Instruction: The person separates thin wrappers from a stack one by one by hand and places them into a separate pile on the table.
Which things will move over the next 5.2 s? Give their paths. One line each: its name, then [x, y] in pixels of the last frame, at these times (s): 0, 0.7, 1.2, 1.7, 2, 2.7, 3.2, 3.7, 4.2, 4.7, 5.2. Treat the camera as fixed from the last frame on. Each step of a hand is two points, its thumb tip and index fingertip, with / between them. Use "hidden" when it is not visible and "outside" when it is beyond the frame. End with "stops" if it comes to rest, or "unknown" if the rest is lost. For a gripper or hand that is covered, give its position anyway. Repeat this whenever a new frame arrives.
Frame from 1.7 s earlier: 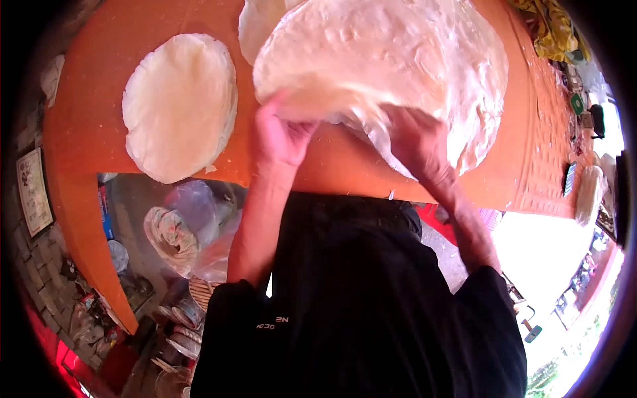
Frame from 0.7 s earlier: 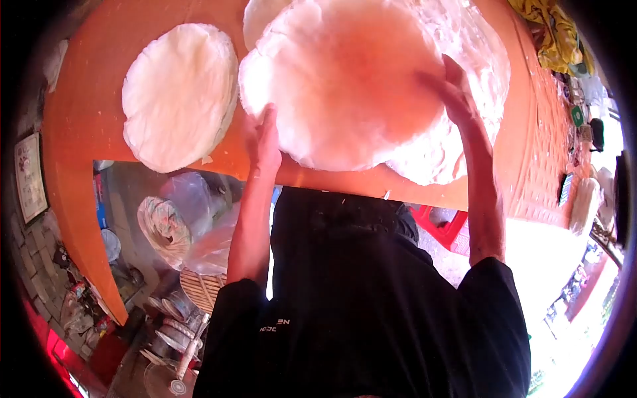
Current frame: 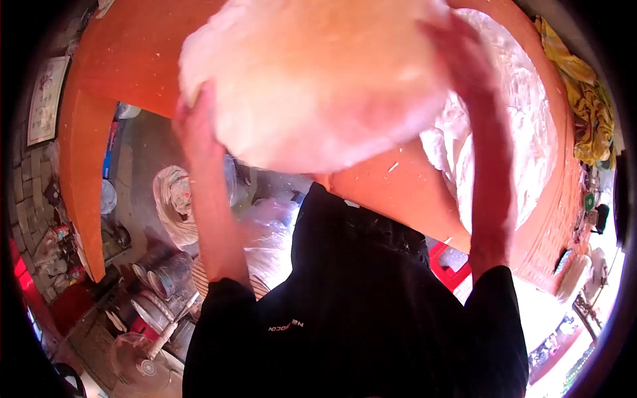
thin round white wrappers: [314, 75] [281, 80] [286, 73] stops
thin round white wrappers: hidden hidden [513, 162] [520, 165] [588, 194] [530, 158] [543, 168] [533, 153] [496, 140] [512, 144] [507, 106]
left hand: [211, 84]/[205, 77] [216, 106]/[210, 100] [209, 115]/[206, 111] [400, 150]/[393, 136] [466, 168]/[463, 163] [489, 163]/[484, 151] [453, 151]/[452, 141] [455, 138]/[454, 132] [453, 161]/[448, 161] [456, 150]/[455, 138] [451, 98]/[447, 96]
right hand: [443, 33]/[431, 21] [349, 59]/[362, 59] [449, 169]/[474, 135] [511, 222]/[513, 214] [592, 220]/[592, 212] [512, 188]/[515, 182] [589, 179]/[589, 174] [535, 185]/[532, 183] [469, 195]/[474, 178] [474, 212]/[488, 180] [575, 114]/[573, 111]

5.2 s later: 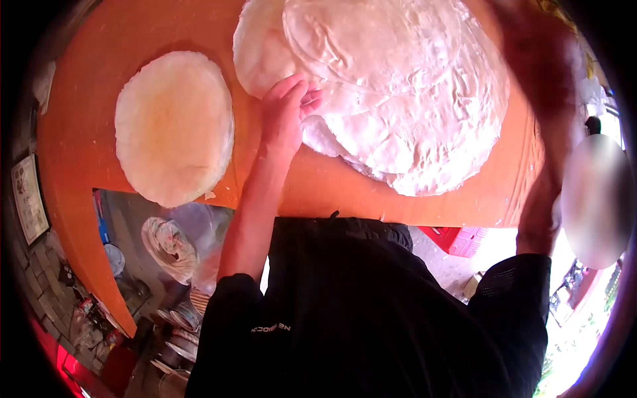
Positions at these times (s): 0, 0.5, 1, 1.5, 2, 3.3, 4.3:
thin round white wrappers: [379, 53] [371, 20] [366, 19] [375, 23] [390, 13] [353, 93] [461, 56]
left hand: [302, 81]/[306, 78] [343, 71]/[345, 70] [326, 57]/[325, 62] [332, 43]/[340, 44] [313, 62]/[317, 64] [299, 145]/[302, 131] [273, 126]/[280, 122]
right hand: [471, 11]/[468, 8] [406, 64]/[399, 56] [394, 61]/[385, 54] [359, 76]/[372, 46] [430, 21]/[421, 11] [378, 144]/[374, 145] outside

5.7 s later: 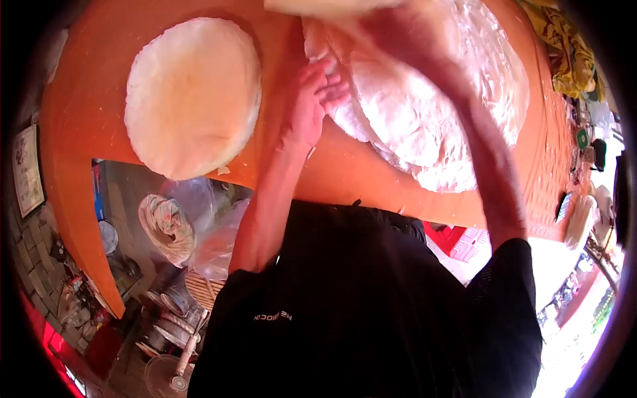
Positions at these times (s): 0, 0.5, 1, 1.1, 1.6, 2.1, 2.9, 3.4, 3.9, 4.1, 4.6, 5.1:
thin round white wrappers: [348, 8] [425, 68] [436, 90] [438, 92] [540, 95] [436, 77] [476, 66] [422, 107] [438, 87] [472, 120] [366, 70] [377, 89]
left hand: [316, 67]/[330, 65] [372, 126]/[371, 127] [399, 139]/[405, 143] [403, 138]/[409, 139] [398, 128]/[400, 119] [381, 128]/[379, 130] [381, 124]/[384, 121] [389, 150]/[383, 133] [434, 187]/[427, 150] [387, 157]/[391, 149] [286, 114]/[312, 92] [309, 119]/[295, 105]
right hand: [373, 30]/[378, 28] [442, 116]/[439, 113] [435, 164]/[441, 132] [419, 159]/[430, 123] [568, 113]/[566, 96] [449, 139]/[442, 128] [501, 102]/[498, 98] [402, 179]/[416, 139] [418, 128]/[426, 110] [496, 113]/[490, 88] [465, 88]/[454, 83] [454, 113]/[450, 118]

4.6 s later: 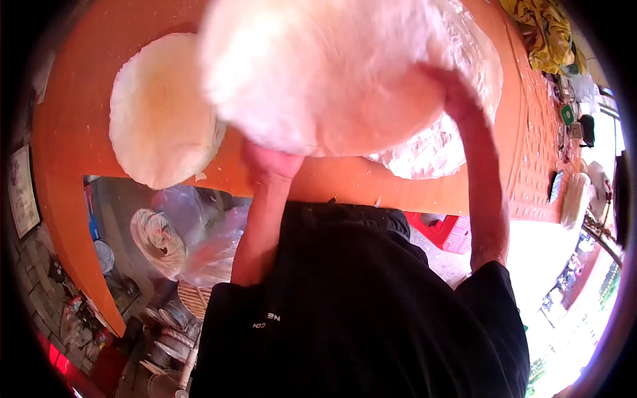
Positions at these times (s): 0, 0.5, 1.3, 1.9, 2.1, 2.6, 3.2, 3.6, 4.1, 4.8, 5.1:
thin round white wrappers: [323, 65] [337, 82] [336, 80] [325, 85] [326, 87] [200, 88] [166, 116] [167, 111] stops
thin round white wrappers: hidden hidden hidden hidden hidden hidden [394, 54] [394, 54] [394, 54] [465, 31] [385, 80]
left hand: [251, 116]/[274, 92] [273, 119]/[262, 108] [275, 115]/[262, 106] [266, 115]/[262, 107] [264, 118]/[260, 112] [115, 128]/[114, 117] [126, 163]/[126, 160] [131, 164]/[130, 160] [106, 177]/[100, 180] [316, 122]/[326, 118] [309, 103]/[332, 94]
right hand: [426, 68]/[415, 66] [417, 95]/[416, 102] [415, 70]/[427, 68] [416, 71]/[412, 77] [413, 65]/[407, 68] outside [197, 64]/[215, 52] [201, 69]/[217, 52] [384, 113]/[382, 91] [477, 68]/[475, 64] [378, 156]/[382, 151]

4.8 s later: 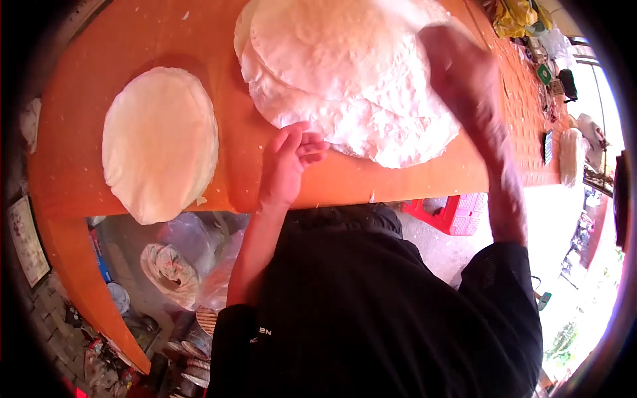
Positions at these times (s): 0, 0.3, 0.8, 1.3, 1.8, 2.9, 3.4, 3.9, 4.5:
thin round white wrappers: [413, 15] [354, 79] [361, 77] [370, 76] [346, 81] [405, 7] [323, 40] [318, 39] [315, 51]
left hand: [297, 129]/[306, 124] [287, 113]/[308, 102] [312, 117]/[320, 103] [295, 124]/[298, 115] [281, 118]/[299, 109] [285, 91]/[288, 90] [293, 81]/[291, 79] [303, 75]/[311, 74] [300, 82]/[293, 75]
right hand: [427, 46]/[425, 43] [360, 150]/[362, 144] [361, 128]/[364, 117] [462, 43]/[457, 38] [351, 136]/[351, 138] outside [359, 71]/[350, 64] [343, 69]/[340, 64] [365, 51]/[365, 56]

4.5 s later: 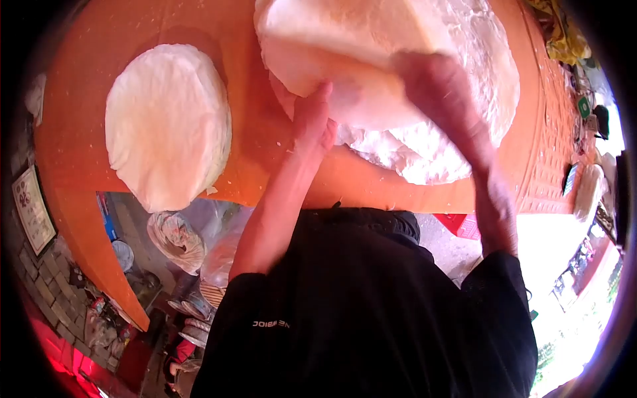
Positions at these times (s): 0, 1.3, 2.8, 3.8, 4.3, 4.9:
thin round white wrappers: [353, 40] [348, 55] [404, 90] [386, 69] [366, 52] [359, 67]
left hand: [332, 81]/[324, 66] [289, 99]/[320, 84] [321, 125]/[351, 123] [303, 110]/[329, 103] [301, 119]/[310, 114] [302, 113]/[327, 109]
right hand: [418, 59]/[417, 64] [336, 124]/[332, 96] [397, 157]/[392, 149] [417, 124]/[423, 115] [403, 106]/[394, 99] [354, 139]/[354, 121]

